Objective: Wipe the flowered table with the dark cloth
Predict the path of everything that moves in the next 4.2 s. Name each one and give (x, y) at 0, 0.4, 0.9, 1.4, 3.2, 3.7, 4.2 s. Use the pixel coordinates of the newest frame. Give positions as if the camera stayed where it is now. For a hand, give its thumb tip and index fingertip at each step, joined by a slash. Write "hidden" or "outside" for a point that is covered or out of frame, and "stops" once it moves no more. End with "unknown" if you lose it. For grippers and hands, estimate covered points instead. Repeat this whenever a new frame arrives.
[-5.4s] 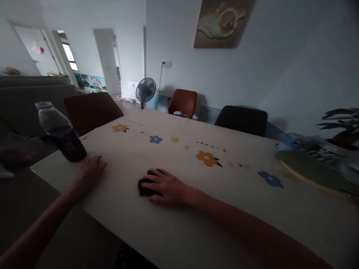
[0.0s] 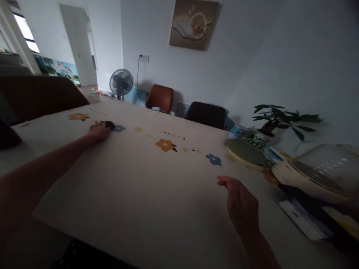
dark cloth: hidden (155, 159) (214, 227) (123, 157) (42, 164) (66, 179) (114, 184)

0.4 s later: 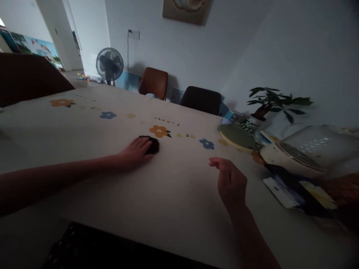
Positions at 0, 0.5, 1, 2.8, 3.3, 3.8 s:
dark cloth: (150, 145) (205, 203) (116, 144) (29, 153) (57, 167) (106, 169)
left hand: (150, 155)/(150, 142) (202, 225)/(207, 201) (106, 151)/(112, 141) (13, 166)/(28, 157) (42, 175)/(57, 168) (104, 155)/(114, 157)

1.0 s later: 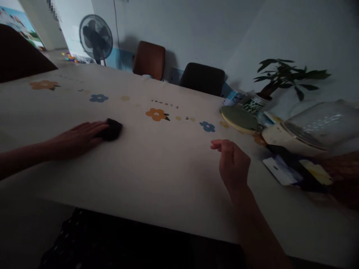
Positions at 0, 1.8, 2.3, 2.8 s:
dark cloth: (111, 130) (16, 142) (49, 155) (99, 154)
left hand: (100, 137)/(107, 127) (1, 155)/(17, 146) (33, 164)/(49, 156) (93, 139)/(105, 141)

